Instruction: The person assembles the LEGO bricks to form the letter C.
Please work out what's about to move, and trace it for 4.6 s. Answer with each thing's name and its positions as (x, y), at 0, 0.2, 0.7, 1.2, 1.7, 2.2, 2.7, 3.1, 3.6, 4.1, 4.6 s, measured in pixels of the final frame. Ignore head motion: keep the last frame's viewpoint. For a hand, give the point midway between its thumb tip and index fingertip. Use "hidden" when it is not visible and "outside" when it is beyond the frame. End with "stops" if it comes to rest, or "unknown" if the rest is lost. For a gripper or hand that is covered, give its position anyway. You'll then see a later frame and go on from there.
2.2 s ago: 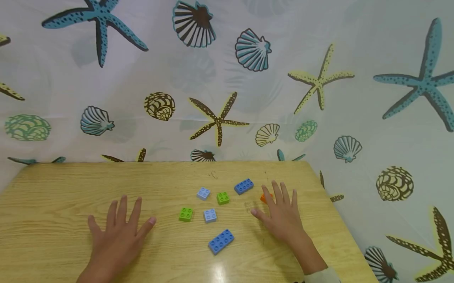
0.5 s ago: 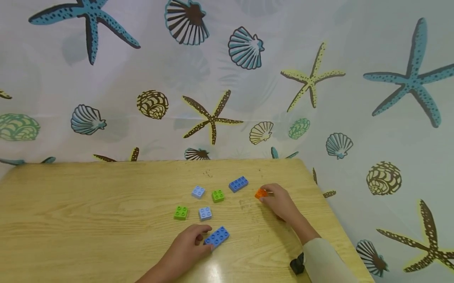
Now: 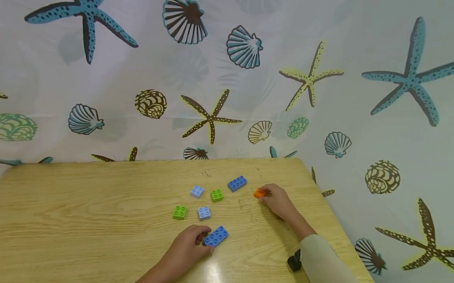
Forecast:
orange square LEGO brick: (260, 193) (260, 194) (259, 195) (250, 202) (243, 214) (236, 226) stops
left hand: (203, 231) (203, 232) (203, 231) (204, 228) (206, 225) (207, 224) (208, 224) (207, 224) (206, 221) (181, 203) (175, 203)
right hand: (244, 190) (244, 189) (244, 190) (237, 197) (230, 208) (224, 218) (222, 220) stops

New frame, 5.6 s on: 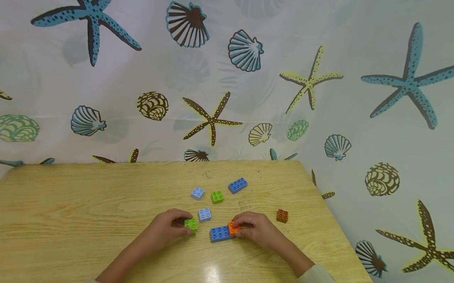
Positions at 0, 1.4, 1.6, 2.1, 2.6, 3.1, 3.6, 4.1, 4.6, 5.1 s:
green square LEGO brick: (191, 226) (210, 232) (210, 232) (212, 232) (211, 231) (212, 236) stops
light blue square LEGO brick: (204, 215) (204, 215) (204, 215) (204, 215) (204, 215) (204, 215) (204, 215) (205, 214) (206, 214) (209, 223)
left hand: (186, 216) (204, 222) (204, 222) (206, 222) (206, 223) (204, 217) (197, 204) (198, 205) (199, 207) (203, 213)

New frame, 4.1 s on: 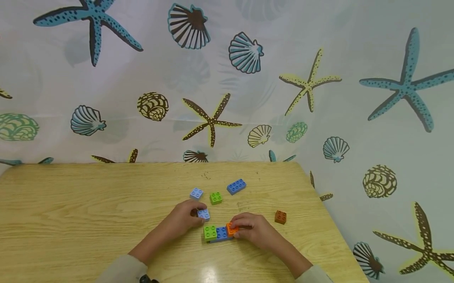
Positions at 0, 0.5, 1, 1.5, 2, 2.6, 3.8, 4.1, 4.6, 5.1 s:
light blue square LEGO brick: (204, 215) (205, 215) (208, 224) (210, 227) (211, 228) stops
left hand: (197, 206) (198, 207) (202, 213) (204, 218) (204, 219) (205, 219) (202, 207) (194, 196) (189, 188) (190, 188)

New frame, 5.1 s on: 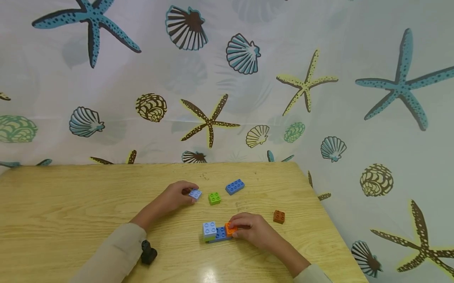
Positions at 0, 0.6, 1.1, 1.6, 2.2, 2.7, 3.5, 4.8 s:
light blue square LEGO brick: (195, 194) (197, 196) (195, 200) (197, 204) (203, 216) (208, 225) (209, 224) (211, 227)
left hand: (189, 188) (190, 190) (190, 193) (191, 196) (198, 207) (201, 214) (204, 215) (203, 205)

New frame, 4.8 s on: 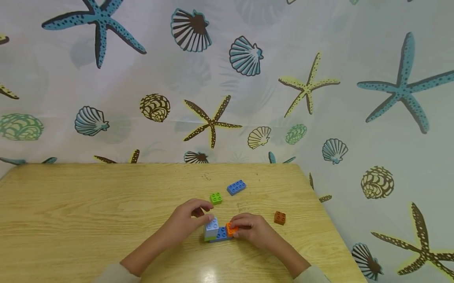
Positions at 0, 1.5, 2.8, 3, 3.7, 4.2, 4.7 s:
green square LEGO brick: (216, 198) (215, 198) (211, 204) (211, 210) (212, 220) stops
left hand: (205, 205) (207, 191) (204, 196) (204, 201) (206, 210) stops

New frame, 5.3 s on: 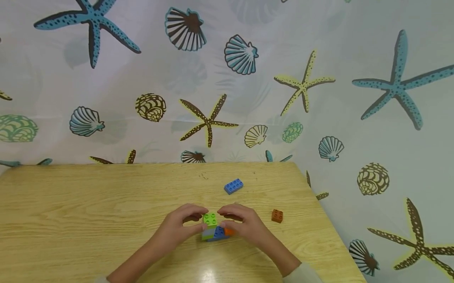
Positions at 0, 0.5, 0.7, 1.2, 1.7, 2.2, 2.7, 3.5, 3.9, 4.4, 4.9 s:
blue rectangular LEGO brick: (233, 186) (233, 186) (233, 186) (233, 186) (233, 186) (233, 186) (232, 187) (233, 186) (229, 189) (225, 193) (224, 202)
right hand: (208, 210) (203, 210) (203, 210) (203, 209) (219, 186) (225, 179) (224, 180) (223, 181) (220, 182) (217, 187) (217, 195)

